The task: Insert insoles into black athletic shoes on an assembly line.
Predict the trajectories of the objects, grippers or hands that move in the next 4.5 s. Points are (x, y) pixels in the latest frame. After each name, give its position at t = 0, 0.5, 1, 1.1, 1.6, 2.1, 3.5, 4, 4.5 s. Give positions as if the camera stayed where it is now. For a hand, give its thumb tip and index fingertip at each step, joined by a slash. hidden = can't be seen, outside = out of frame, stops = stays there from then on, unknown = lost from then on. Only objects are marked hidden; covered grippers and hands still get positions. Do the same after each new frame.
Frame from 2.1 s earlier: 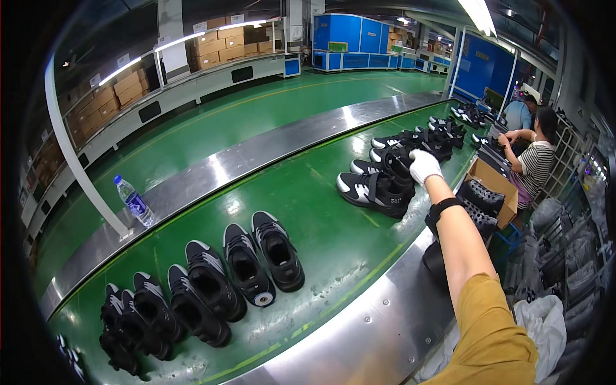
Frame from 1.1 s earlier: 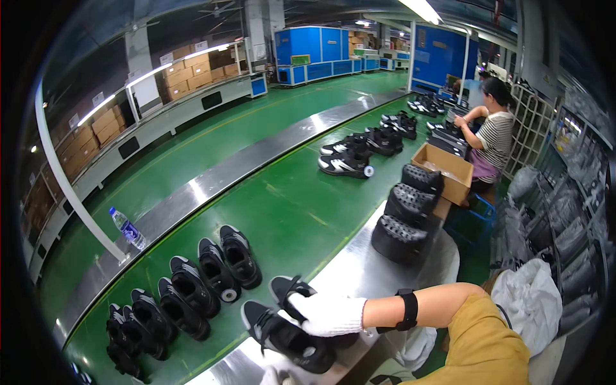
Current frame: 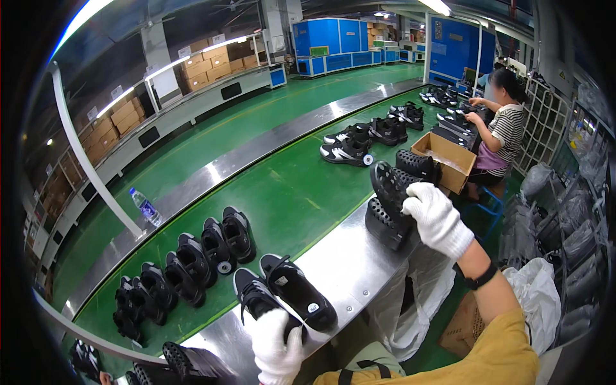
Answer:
black athletic shoe: (297, 292) (297, 292) (306, 289) (297, 279) (302, 285) (302, 298) (290, 302) (304, 275) (300, 275)
black perforated shoe insert: (391, 191) (289, 327) (290, 268) (290, 269) hidden hidden hidden hidden hidden
left hand: (302, 328)/(292, 309) (269, 308)/(260, 298) (283, 276)/(273, 255) (281, 277)/(276, 255) (285, 283)/(287, 258) (281, 274)/(283, 271) (280, 310)/(277, 301) (221, 360)/(190, 349) (214, 378)/(182, 367)
right hand: (425, 216)/(419, 210) (315, 344)/(304, 312) (309, 291)/(309, 283) (300, 288)/(299, 282) (304, 295)/(312, 276) (309, 297)/(297, 292) (315, 331)/(313, 311) (335, 298)/(331, 287) (203, 374)/(191, 364)

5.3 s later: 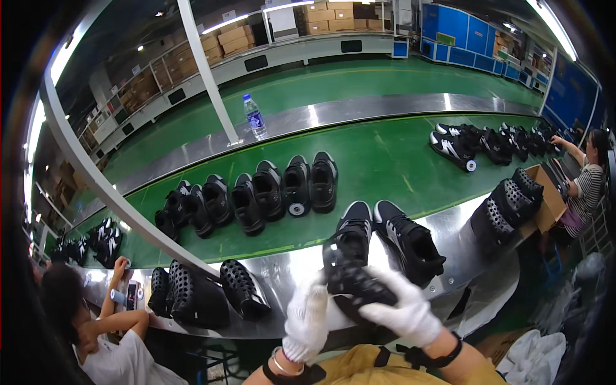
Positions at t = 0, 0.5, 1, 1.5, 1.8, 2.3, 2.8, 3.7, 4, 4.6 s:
black athletic shoe: (352, 236) (355, 246) (357, 252) (351, 259) (358, 262) (354, 260) (352, 263) (352, 263) (346, 261) (375, 243)
black perforated shoe insert: (356, 281) (409, 289) (396, 288) (365, 275) hidden hidden hidden hidden hidden hidden
left hand: (321, 290)/(321, 272) (352, 257)/(356, 234) (359, 264)/(361, 249) (356, 258)/(358, 250) (359, 263)/(362, 254) (358, 261)/(360, 251) (360, 270)/(360, 253) (343, 292)/(342, 277) (347, 285)/(330, 262) (375, 262)/(363, 236)
right hand: (362, 313)/(369, 270) (421, 302)/(420, 276) (405, 290)/(404, 269) (355, 277)/(367, 260) (356, 279)/(367, 246) (355, 279)/(366, 247) (367, 266)/(367, 250) (367, 258)/(361, 249) (362, 267)/(360, 260) (403, 295)/(401, 261)

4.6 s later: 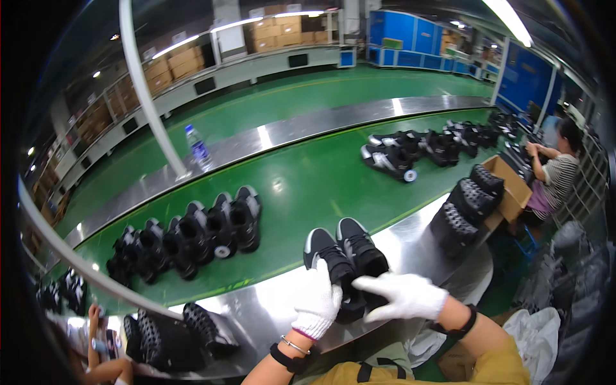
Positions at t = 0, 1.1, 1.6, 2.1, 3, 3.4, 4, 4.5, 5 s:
black athletic shoe: (332, 268) (274, 210) stops
black athletic shoe: (363, 252) (302, 202) stops
large white woven sack: (464, 290) (464, 290) (447, 298) (460, 294) (447, 301) (447, 293) (456, 293) (495, 264) (495, 264)
stack of black perforated inserts: hidden hidden hidden hidden hidden hidden (434, 300) (455, 312) (474, 286)
left hand: (335, 286)/(320, 261) (331, 330)/(321, 310) (383, 337)/(388, 321) (420, 317)/(400, 320) (389, 327)/(390, 326) (389, 328)/(388, 328) (388, 313)/(388, 304) (453, 311)/(440, 289) (463, 288)/(452, 271)
right hand: (370, 317)/(362, 283) (500, 259)/(497, 257) (408, 328)/(412, 324) (404, 320)/(400, 315) (422, 335)/(419, 333) (395, 314)/(402, 305) (438, 312)/(442, 301) (471, 315)/(456, 304) (465, 316)/(487, 286)

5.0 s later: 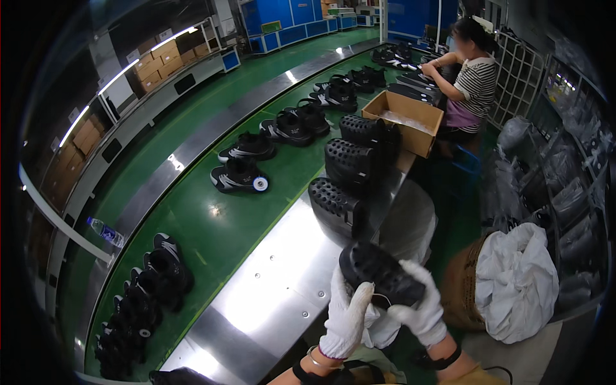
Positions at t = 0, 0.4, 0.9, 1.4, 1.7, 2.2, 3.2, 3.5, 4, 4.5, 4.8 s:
large white woven sack: (404, 231) (404, 231) (404, 231) (384, 288) (377, 285) (376, 281) (401, 284) (401, 284) (384, 287) (402, 286) (387, 275)
stack of black perforated inserts: (380, 276) (338, 194) (328, 194) stops
left hand: (366, 284)/(350, 262) (338, 303)/(316, 283) (302, 316)/(298, 307) (307, 327)/(306, 320) (272, 341)/(270, 335) (283, 349)/(281, 341) (364, 317)/(364, 315) (359, 307)/(362, 309) (346, 317)/(348, 320) (348, 301)/(355, 310) (323, 302)/(332, 306)
right hand: (388, 311)/(405, 264) (347, 216)/(363, 183) (398, 274)/(405, 262) (393, 298)/(393, 290) (387, 295)/(386, 288) (381, 295)/(383, 286) (405, 334)/(405, 333) (409, 333)/(408, 329) (373, 312)/(375, 308) (446, 261)/(459, 250) (419, 227)/(423, 222)

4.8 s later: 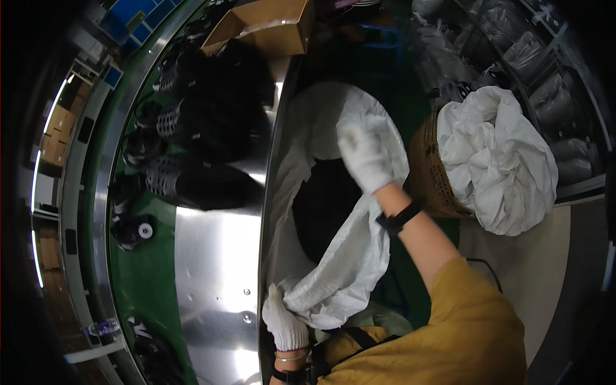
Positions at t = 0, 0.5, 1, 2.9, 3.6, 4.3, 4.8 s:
large white woven sack: (335, 207) (334, 179) (358, 164) stops
stack of black perforated inserts: hidden hidden hidden (277, 298) outside outside outside
left hand: (269, 285)/(283, 282) (303, 315)/(309, 317) (312, 329)/(316, 323) (252, 348)/(243, 317) outside outside outside
right hand: (343, 139)/(347, 130) (298, 191)/(290, 181) unknown

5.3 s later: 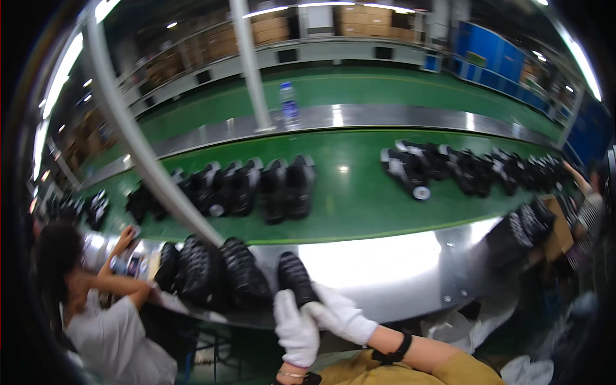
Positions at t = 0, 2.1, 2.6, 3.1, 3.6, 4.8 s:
black athletic shoe: (461, 169) (461, 169) (461, 169) (449, 171) (393, 256) (436, 228)
black athletic shoe: (479, 170) (479, 170) (479, 170) (474, 172) (496, 237) (496, 237)
black perforated shoe insert: hidden (523, 231) (523, 231) (523, 231) (523, 231) (467, 262)
left hand: (307, 307)/(288, 293) (363, 316)/(359, 320) (366, 315)/(360, 312) (370, 311)/(368, 309) (381, 272)/(369, 250) (448, 273)/(431, 231)
right hand: (311, 305)/(312, 291) (425, 184)/(432, 178) (434, 159)/(433, 159) (455, 182)/(456, 188) (481, 274)/(484, 265) (491, 281)/(490, 272)

